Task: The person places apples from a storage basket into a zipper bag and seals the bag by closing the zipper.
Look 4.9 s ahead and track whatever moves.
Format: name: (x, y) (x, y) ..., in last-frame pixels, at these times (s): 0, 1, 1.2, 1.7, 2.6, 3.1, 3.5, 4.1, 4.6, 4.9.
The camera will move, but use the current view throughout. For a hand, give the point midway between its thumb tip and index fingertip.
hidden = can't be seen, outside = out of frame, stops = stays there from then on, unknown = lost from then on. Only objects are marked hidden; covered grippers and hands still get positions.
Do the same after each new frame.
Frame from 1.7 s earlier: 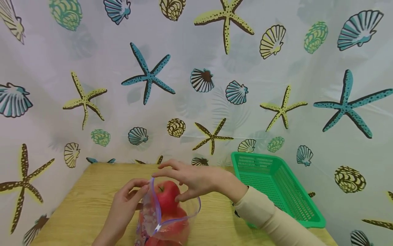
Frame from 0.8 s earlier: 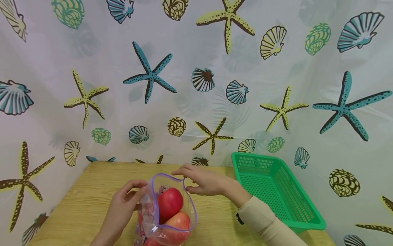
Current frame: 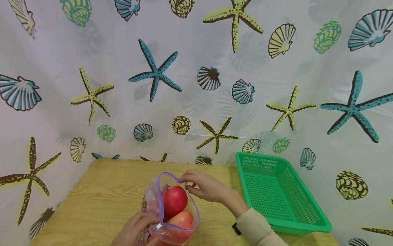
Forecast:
clear zipper bag with purple seal: (170, 213) (176, 209) (184, 213) (186, 212) (185, 213) (183, 217) (182, 219) (181, 219) (182, 217) (184, 217)
red apple: (174, 200) (200, 204) (208, 215) stops
left hand: (165, 223) (138, 182) (143, 179) (147, 177) (147, 178) (146, 178) (145, 180) stops
right hand: (184, 183) (219, 176) (224, 178) (226, 179) (182, 180) (151, 184) (146, 181) (147, 181) (157, 181) (170, 181)

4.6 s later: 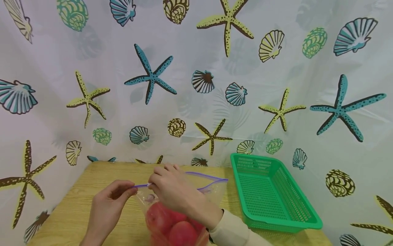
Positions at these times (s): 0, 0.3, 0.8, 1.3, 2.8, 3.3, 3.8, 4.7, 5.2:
clear zipper bag with purple seal: (177, 217) (179, 216) (180, 215) (181, 215) (178, 209) (183, 218) (188, 228) (195, 233) (189, 232)
red apple: (202, 214) (202, 214) (202, 214) (202, 214) (200, 206) hidden hidden hidden hidden
left hand: (141, 183) (142, 182) (141, 182) (141, 183) (142, 173) unknown
right hand: (153, 181) (165, 181) (182, 181) (198, 182) (220, 173) (224, 190) (206, 226) unknown

